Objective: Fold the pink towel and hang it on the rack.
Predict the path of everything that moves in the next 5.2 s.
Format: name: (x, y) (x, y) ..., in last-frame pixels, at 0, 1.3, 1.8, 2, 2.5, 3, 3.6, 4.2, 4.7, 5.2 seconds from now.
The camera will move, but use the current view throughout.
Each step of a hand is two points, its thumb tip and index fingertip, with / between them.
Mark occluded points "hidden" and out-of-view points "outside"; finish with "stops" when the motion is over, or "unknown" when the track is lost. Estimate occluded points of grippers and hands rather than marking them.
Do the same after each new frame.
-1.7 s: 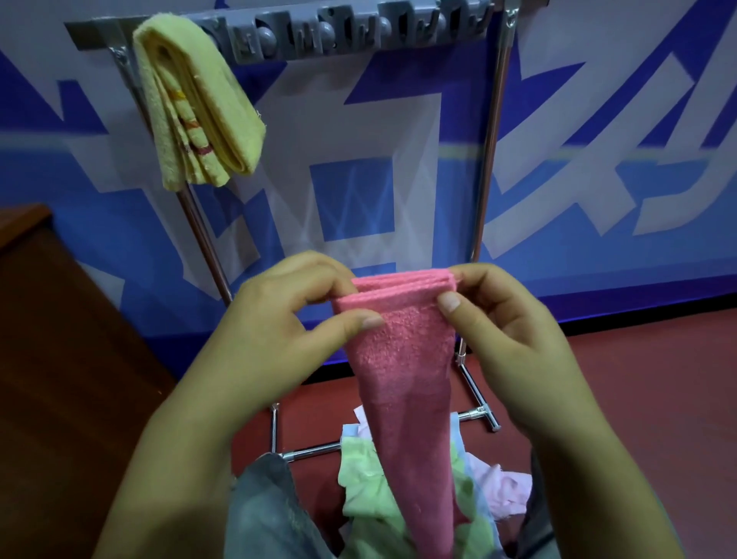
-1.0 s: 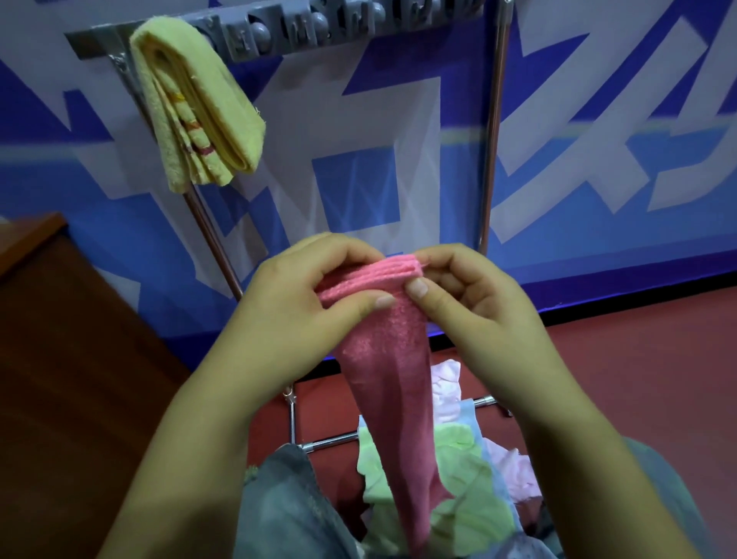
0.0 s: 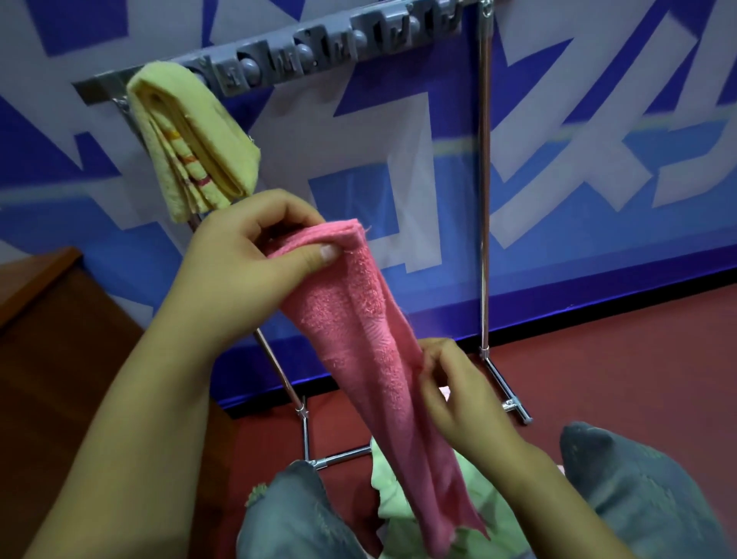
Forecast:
bright pink towel: (378, 375) (376, 376) (358, 361) (359, 363) (379, 339) (374, 294) (363, 296) (349, 272) (343, 291) (351, 242)
left hand: (340, 247)/(336, 230) (301, 231)/(291, 213) (315, 197)/(306, 186) (309, 175)/(299, 165) (306, 218)/(301, 214) (286, 215)/(317, 220) (340, 213)/(315, 161) (322, 210)/(280, 116) (346, 184)/(314, 121) (299, 203)/(254, 119)
right hand: (421, 370)/(420, 372) (420, 383)/(407, 349) (404, 409)/(359, 371) (397, 408)/(362, 410) (392, 306)/(368, 295) (380, 212)/(352, 182) (381, 177)/(356, 139) (420, 122)/(395, 114) (353, 193)/(331, 123) (337, 142)/(316, 81)

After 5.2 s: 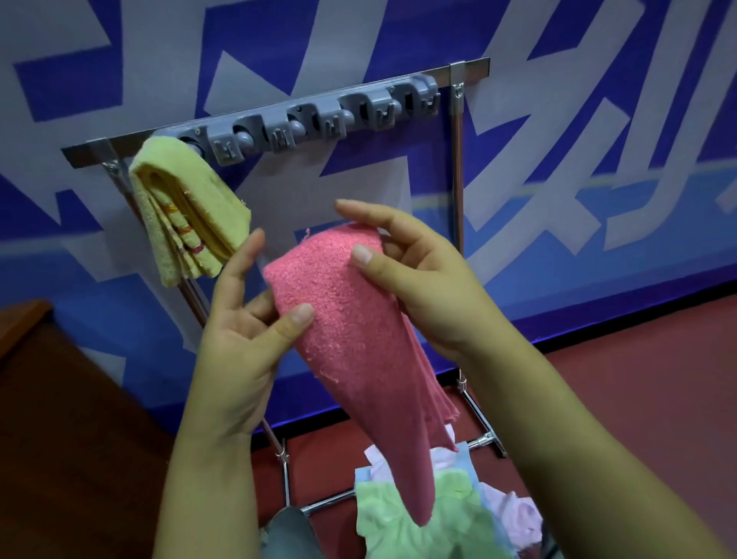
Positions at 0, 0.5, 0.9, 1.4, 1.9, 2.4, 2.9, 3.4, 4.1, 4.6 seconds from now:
bright pink towel: (363, 346) (342, 377) (349, 358) (354, 360) (326, 355) (338, 345) (303, 265) (239, 178) (237, 190) (236, 197)
left hand: (316, 314)/(270, 230) (292, 266)/(282, 233) (294, 303)/(250, 225) (306, 260)/(273, 213) (293, 237)/(265, 191) (254, 247)/(223, 223) (282, 169)/(255, 150) (210, 140)/(164, 95) (205, 126)/(204, 94) (218, 160)/(229, 134)
right hand: (349, 257)/(332, 210) (341, 295)/(333, 200) (338, 282)/(323, 218) (366, 251)/(345, 207) (320, 269)/(308, 238) (281, 236)/(268, 252) (226, 125)/(232, 132) outside/(141, 7) (246, 36)/(244, 31) (314, 129)/(305, 115)

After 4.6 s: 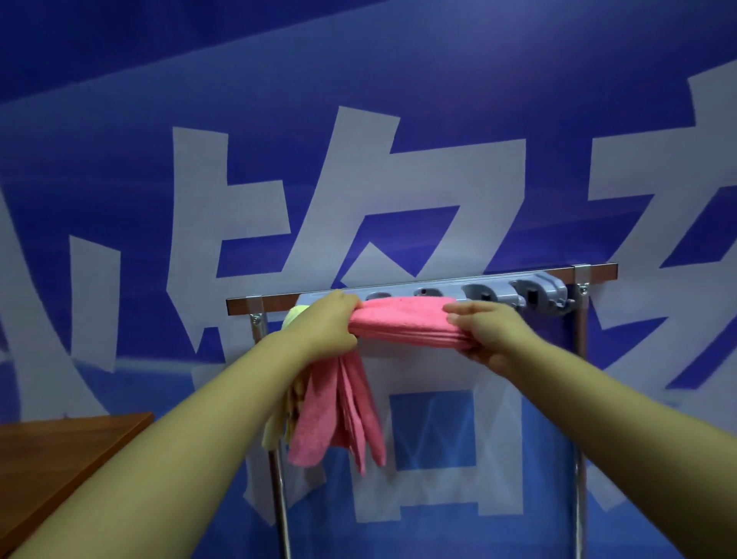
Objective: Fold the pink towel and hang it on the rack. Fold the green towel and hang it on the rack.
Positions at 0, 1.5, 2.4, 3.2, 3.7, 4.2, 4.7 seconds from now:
bright pink towel: (351, 363) (365, 386) stops
left hand: (350, 336)/(363, 312) outside outside outside outside outside outside
right hand: (445, 321)/(437, 307) outside/(421, 540) outside outside outside outside outside

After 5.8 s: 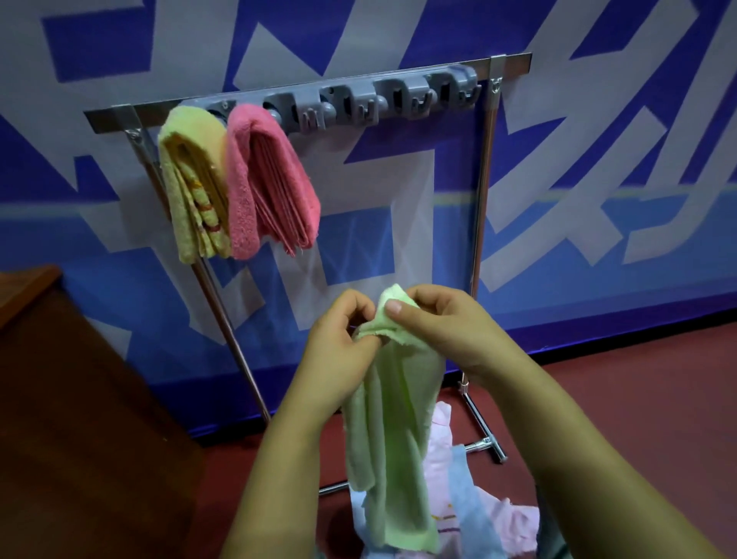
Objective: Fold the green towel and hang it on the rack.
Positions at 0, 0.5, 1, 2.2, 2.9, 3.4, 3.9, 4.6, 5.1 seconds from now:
light green towel: (395, 415) (404, 391) (423, 371) (425, 397) (411, 397) (411, 384) (421, 369) (402, 362) (394, 371)
left hand: (384, 331)/(374, 327) (369, 373)/(355, 360) (262, 314)/(259, 307) (393, 280)/(398, 277) (394, 289)/(394, 282) (371, 278)/(370, 265) (379, 362)/(375, 342) (317, 270)/(309, 244) (295, 244)/(311, 250)
right hand: (383, 306)/(382, 317) (446, 237)/(435, 247) (543, 186)/(525, 195) (414, 258)/(414, 268) (404, 279)/(393, 285) (420, 259)/(412, 268) (455, 224)/(450, 238) (490, 207)/(478, 213) (459, 227)/(457, 231)

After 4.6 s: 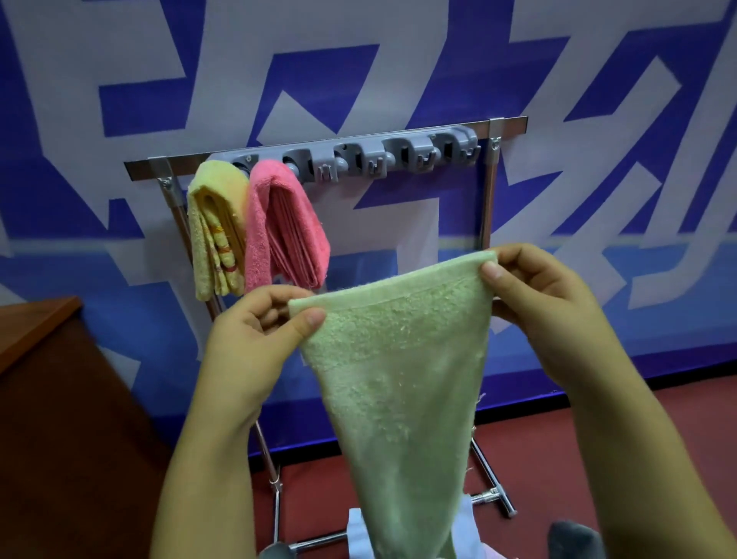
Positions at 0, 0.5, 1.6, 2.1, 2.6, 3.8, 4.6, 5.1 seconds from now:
light green towel: (401, 409) (393, 417) (416, 435) (410, 429) (408, 428) (393, 450) (376, 408) (375, 409)
left hand: (324, 316)/(318, 293) (305, 293)/(320, 296) (381, 316)/(394, 312) (375, 317)/(370, 301) (382, 329)/(362, 330) (398, 317)/(393, 301) (350, 253)/(345, 234) (343, 251)/(339, 234)
right hand: (483, 265)/(473, 270) (456, 280)/(454, 284) (396, 318)/(386, 304) (421, 313)/(414, 302) (436, 310)/(417, 302) (404, 388)/(390, 377) (426, 411)/(418, 412) (383, 419)/(391, 417)

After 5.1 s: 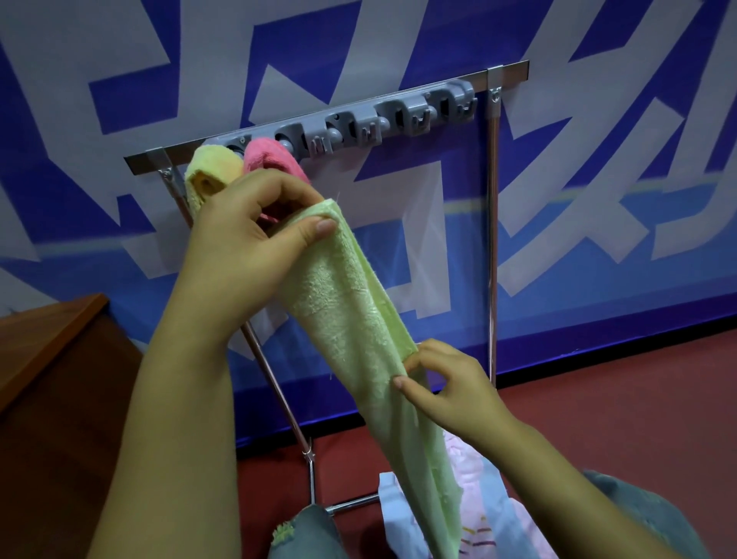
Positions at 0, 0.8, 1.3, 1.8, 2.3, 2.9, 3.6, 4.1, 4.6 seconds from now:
light green towel: (380, 369) (363, 384) (403, 419) (427, 422) (401, 398) (388, 389) (371, 393) (388, 399) (395, 387)
left hand: (332, 216)/(327, 199) (309, 216)/(303, 205) (359, 287)/(353, 274) (383, 352)/(386, 331) (385, 342)/(364, 308) (364, 302)/(356, 251) (354, 307)/(349, 253) (367, 313)/(355, 258) (367, 309)/(355, 253)
right hand: (392, 380)/(401, 378) (422, 409)/(391, 428) (430, 383)/(414, 384) (417, 364)/(413, 355) (423, 319)/(408, 301) (444, 319)/(444, 251) (402, 335)/(417, 243) (402, 337)/(411, 239) (421, 321)/(409, 314)

